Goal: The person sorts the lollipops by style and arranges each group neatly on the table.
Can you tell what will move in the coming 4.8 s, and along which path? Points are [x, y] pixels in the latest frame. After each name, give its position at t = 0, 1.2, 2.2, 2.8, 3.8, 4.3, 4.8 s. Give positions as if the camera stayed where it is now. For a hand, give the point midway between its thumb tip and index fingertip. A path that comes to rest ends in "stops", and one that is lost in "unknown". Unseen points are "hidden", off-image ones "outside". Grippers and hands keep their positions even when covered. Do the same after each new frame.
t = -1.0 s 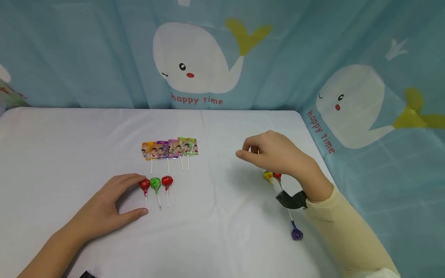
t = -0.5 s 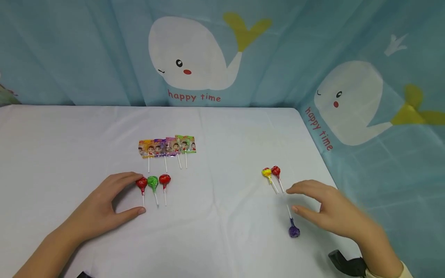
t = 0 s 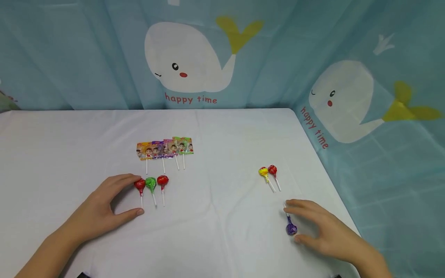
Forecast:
purple round lollipop: [290, 225] [283, 223] [269, 204] [243, 193] [201, 183] [181, 184] [173, 185]
right hand: [286, 228] [276, 228] [261, 210] [236, 193] [193, 182] [175, 182] [166, 180]

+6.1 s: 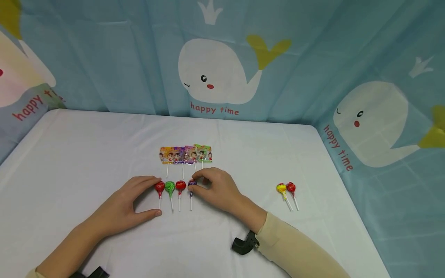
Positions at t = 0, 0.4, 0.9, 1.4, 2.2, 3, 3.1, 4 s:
right hand: [185, 186] [186, 186] [187, 188] [194, 194] [231, 197] [267, 194] [270, 193] [281, 199]

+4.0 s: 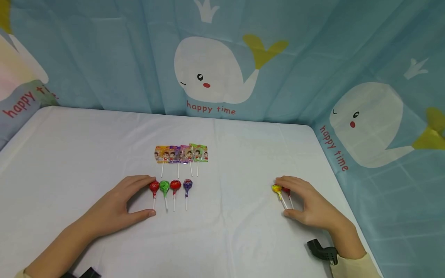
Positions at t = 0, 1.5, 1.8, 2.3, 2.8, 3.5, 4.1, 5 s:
yellow round lollipop: [279, 192] [277, 191] [276, 188] [272, 185] [264, 184] [248, 185] [233, 184] [213, 183]
right hand: [277, 199] [273, 198] [272, 196] [267, 194] [259, 193] [244, 194] [228, 193] [206, 192]

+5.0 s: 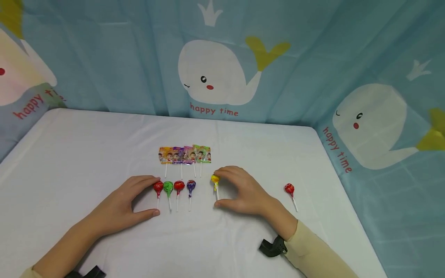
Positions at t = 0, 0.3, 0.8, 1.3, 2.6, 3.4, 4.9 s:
yellow round lollipop: [216, 183] [208, 186] [201, 187] stops
right hand: [210, 192] [202, 195] [195, 196] [194, 197] [195, 197] [202, 198] [245, 180]

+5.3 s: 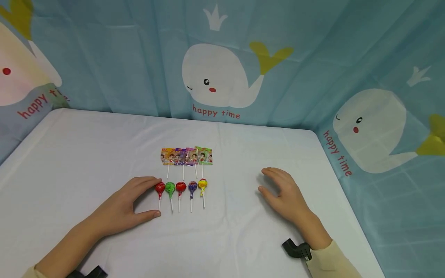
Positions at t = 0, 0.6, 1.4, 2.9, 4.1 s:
red round lollipop: [292, 194] [292, 194] [291, 195] [292, 195] [280, 189]
right hand: [258, 183] [274, 185] [287, 198] [287, 200] [274, 195]

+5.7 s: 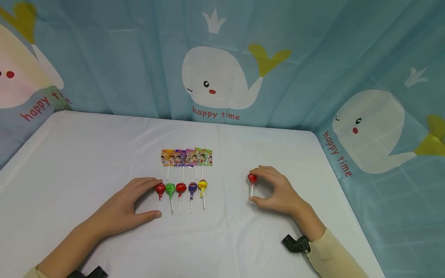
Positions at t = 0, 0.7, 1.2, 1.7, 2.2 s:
red round lollipop: [252, 181] [229, 181] [216, 186] [213, 188] hidden
right hand: [247, 188] [223, 188] [210, 194] [206, 195] unknown

